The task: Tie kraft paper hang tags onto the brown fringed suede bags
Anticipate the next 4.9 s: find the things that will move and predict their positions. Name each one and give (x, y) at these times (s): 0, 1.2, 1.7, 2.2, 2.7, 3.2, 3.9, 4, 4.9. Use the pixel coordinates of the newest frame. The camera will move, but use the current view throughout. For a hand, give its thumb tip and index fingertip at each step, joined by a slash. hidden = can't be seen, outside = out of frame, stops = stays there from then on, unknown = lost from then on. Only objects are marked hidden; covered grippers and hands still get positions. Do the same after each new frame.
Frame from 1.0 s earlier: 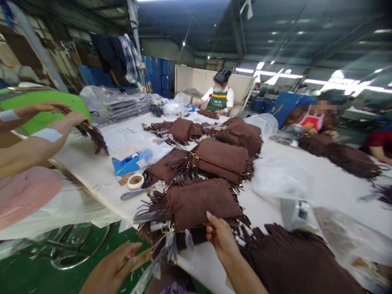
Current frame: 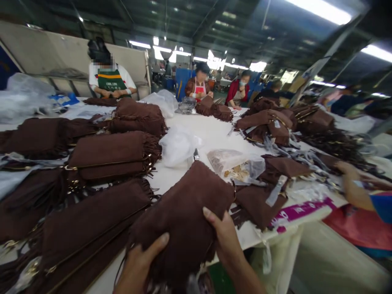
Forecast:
brown fringed suede bag: (181, 219) (191, 212) (175, 221) stops
brown fringed suede bag: (95, 216) (95, 216) (95, 216) (91, 218) (74, 220) (77, 235) (77, 241) stops
left hand: (171, 229)/(167, 219) (184, 228)/(179, 218) (188, 237)/(183, 221) outside/(5, 283) outside outside outside outside outside
right hand: (206, 208)/(207, 197) (202, 291)/(205, 290) unknown

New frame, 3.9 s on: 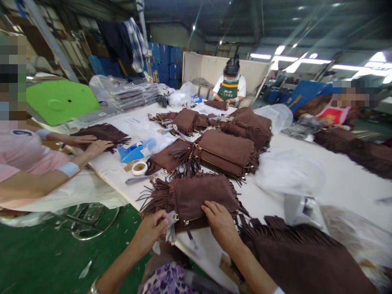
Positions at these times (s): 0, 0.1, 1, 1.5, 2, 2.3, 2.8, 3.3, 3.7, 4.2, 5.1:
left hand: (171, 219)/(170, 224) (167, 219)/(169, 220) (191, 227)/(189, 236) (185, 223)/(187, 234) (186, 224)/(184, 235) (183, 224)/(184, 233) (179, 237)/(184, 233) (179, 232)/(182, 236) (181, 231)/(182, 235) (181, 232)/(182, 233) (183, 229)/(182, 237)
right hand: (211, 216)/(201, 208) (210, 224)/(201, 215) (195, 247)/(194, 259) (190, 237)/(189, 249) (186, 230)/(183, 244) (188, 226)/(184, 239) (185, 229)/(186, 237) (188, 227)/(188, 236) (188, 223)/(188, 232) (188, 224)/(188, 235) (188, 227)/(189, 237)

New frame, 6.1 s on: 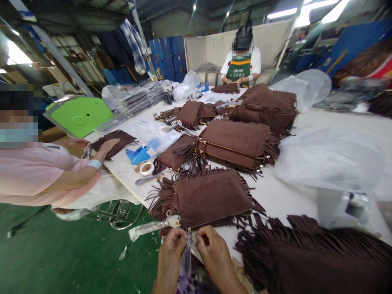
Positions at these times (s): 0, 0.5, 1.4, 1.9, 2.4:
left hand: (189, 235)/(187, 239) (187, 237)/(187, 238) (183, 235)/(185, 239) (188, 230)/(188, 243) (202, 248)/(199, 249)
right hand: (202, 238)/(199, 241) (194, 240)/(189, 243) (193, 234)/(190, 240) (187, 251)/(185, 263) (192, 263)/(185, 281)

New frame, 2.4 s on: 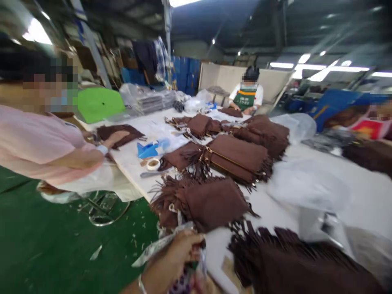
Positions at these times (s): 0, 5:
brown fringed suede bag: (211, 203) (209, 194)
right hand: (195, 252)/(184, 270) (300, 189)/(303, 189)

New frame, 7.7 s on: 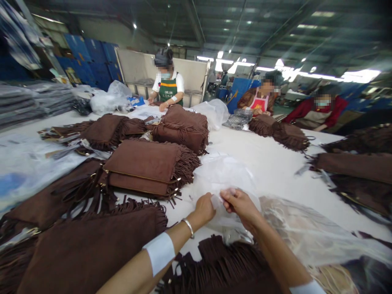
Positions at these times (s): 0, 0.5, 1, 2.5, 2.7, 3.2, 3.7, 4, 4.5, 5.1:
brown fringed suede bag: (89, 253) (89, 253) (89, 253) (64, 275) (70, 272) (70, 270) (72, 268) (69, 269) (74, 267) (83, 263)
small clear plastic sleeve: (217, 202) (170, 242) outside outside outside outside outside outside outside outside
left hand: (218, 204)/(218, 203) (169, 253)/(165, 250) outside outside outside outside outside outside outside outside
right hand: (221, 191)/(224, 200) (177, 233)/(182, 237) outside outside outside outside outside outside outside outside

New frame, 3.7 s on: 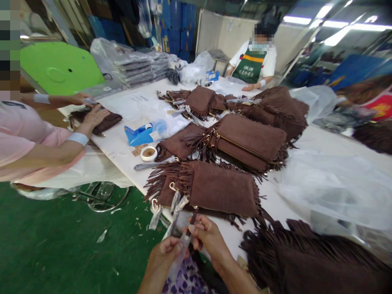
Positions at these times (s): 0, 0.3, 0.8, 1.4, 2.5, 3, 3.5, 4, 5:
small clear plastic sleeve: (179, 255) (181, 253) (183, 253) (188, 237) (192, 230) (196, 227) (196, 230) (199, 231) (199, 234)
left hand: (184, 242)/(184, 247) (184, 239)/(185, 243) (187, 237)/(190, 239) (191, 229)/(191, 238) (190, 233)/(190, 226) (193, 224)/(194, 219) (198, 216)/(197, 219) (198, 219)/(196, 217) (200, 216)/(199, 217)
right hand: (190, 225)/(191, 224) (192, 222)/(194, 227) (194, 224)/(196, 229) (198, 207)/(198, 217) (199, 213)/(201, 225) (202, 216)/(200, 227) (204, 221)/(200, 224) (203, 219)/(199, 216) (204, 218)/(202, 225)

